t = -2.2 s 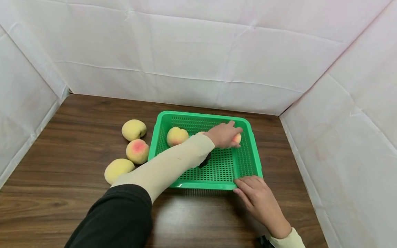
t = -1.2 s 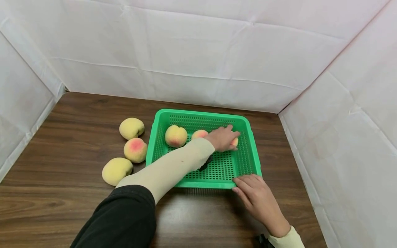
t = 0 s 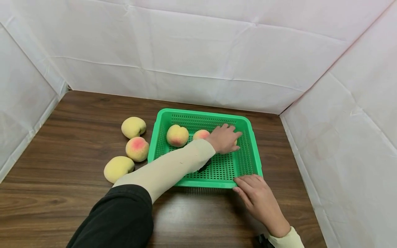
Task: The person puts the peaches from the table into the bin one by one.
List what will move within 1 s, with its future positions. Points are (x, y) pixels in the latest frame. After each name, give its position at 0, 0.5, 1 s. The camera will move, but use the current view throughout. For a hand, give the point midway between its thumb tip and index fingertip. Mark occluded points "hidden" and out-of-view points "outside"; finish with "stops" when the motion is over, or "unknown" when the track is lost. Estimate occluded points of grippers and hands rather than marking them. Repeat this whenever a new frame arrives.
left hand: (241, 140) (245, 133) (233, 122)

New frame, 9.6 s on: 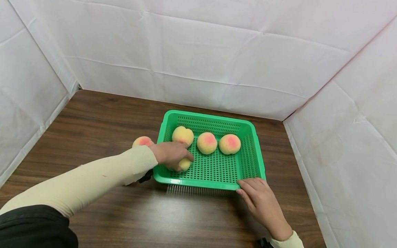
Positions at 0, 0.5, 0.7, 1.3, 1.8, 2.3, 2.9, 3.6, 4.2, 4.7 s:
left hand: (188, 165) (191, 163) (191, 162) (186, 146) (162, 130) (150, 139) (158, 147) (156, 147) (152, 143) (151, 141)

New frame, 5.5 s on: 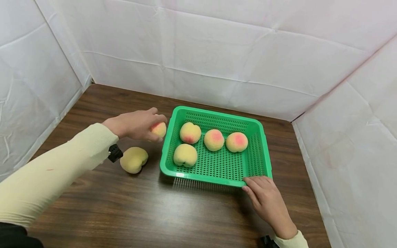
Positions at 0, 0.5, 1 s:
yellow peach with pink blush: (156, 130) (167, 133) (184, 141)
left hand: (166, 134) (175, 137) (190, 145)

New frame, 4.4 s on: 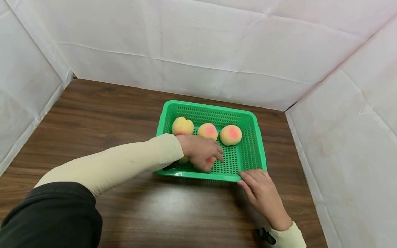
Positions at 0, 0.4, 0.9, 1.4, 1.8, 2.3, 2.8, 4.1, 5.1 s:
pale yellow peach: hidden hidden hidden (125, 161) (125, 161) (126, 159) (127, 158) (120, 155) (124, 143)
left hand: (219, 163) (223, 156) (208, 135) (174, 118) (144, 124) (144, 146) (140, 151) (132, 147) (135, 137)

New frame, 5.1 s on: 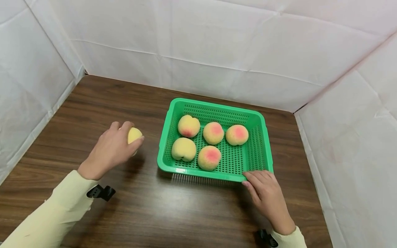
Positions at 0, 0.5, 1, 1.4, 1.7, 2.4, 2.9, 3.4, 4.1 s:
pale yellow peach: (130, 139) (144, 131) (173, 126) (199, 128) (216, 133) (241, 146) (244, 148) (241, 158) (239, 162)
left hand: (141, 134) (154, 128) (184, 125) (207, 125) (225, 131) (250, 145) (255, 146) (253, 162) (250, 169)

